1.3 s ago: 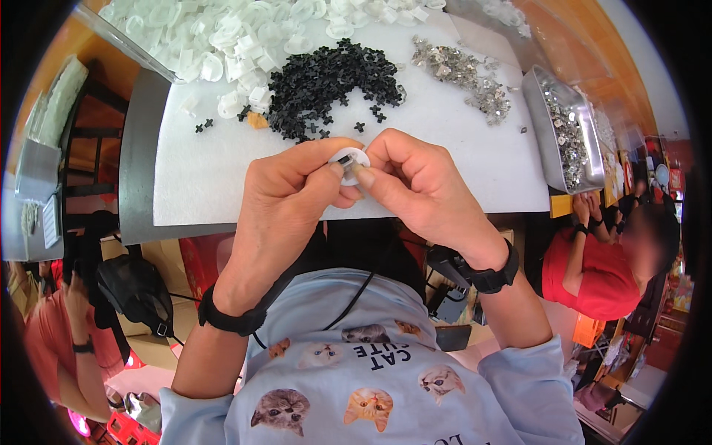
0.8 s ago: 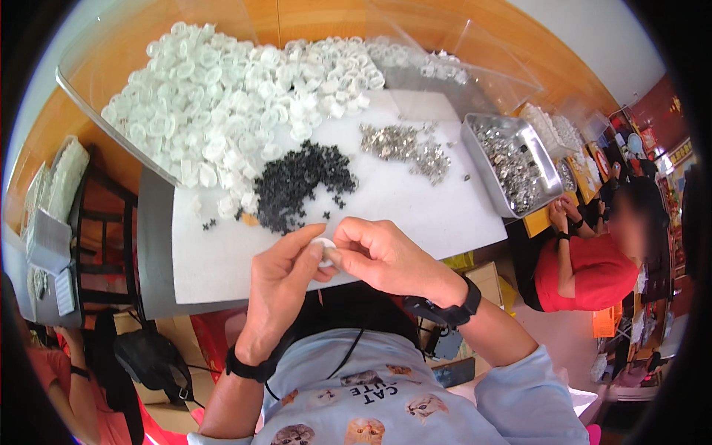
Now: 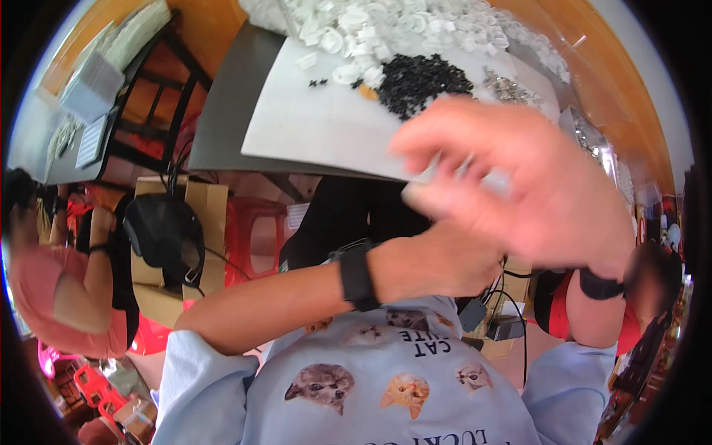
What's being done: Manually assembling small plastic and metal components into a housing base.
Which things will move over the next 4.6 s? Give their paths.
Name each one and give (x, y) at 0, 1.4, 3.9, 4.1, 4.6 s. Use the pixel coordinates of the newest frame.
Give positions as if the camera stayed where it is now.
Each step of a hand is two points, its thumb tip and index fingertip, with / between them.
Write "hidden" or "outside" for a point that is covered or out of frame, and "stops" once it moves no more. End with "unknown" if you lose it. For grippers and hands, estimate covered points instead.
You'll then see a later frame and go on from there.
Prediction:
small metal clip: hidden hidden (519, 130) (512, 132) (494, 137)
left hand: (500, 262)/(489, 255) (492, 280)/(484, 273) (436, 134)/(447, 129) (424, 128)/(441, 125) (422, 123)/(439, 120)
right hand: (429, 198)/(407, 153) (395, 57)/(402, 63) (532, 130)/(533, 126) (526, 130)/(529, 132) (518, 151)/(512, 146)

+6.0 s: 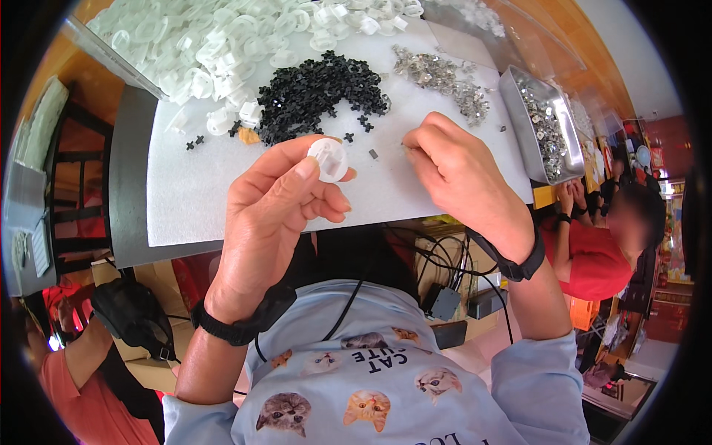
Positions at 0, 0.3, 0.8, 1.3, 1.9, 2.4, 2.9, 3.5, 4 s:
small metal clip: (404, 145) (409, 152) (361, 150) (331, 175) (331, 172) (331, 168) (320, 167) hidden hidden
left hand: (303, 159)/(329, 142) (302, 159)/(328, 142) (301, 161)/(328, 145) (299, 155)/(328, 152) (306, 151)/(330, 156) (304, 148)/(326, 151) (298, 152)/(316, 152) (304, 159)/(316, 157) (309, 161)/(319, 161)
right hand: (423, 155)/(424, 155) (424, 162)/(430, 161) (374, 166)/(384, 159) (357, 177)/(347, 171) (355, 198)/(359, 192) (352, 187)/(358, 184) (336, 176)/(342, 180) (331, 182)/(338, 186) (332, 178)/(336, 187)

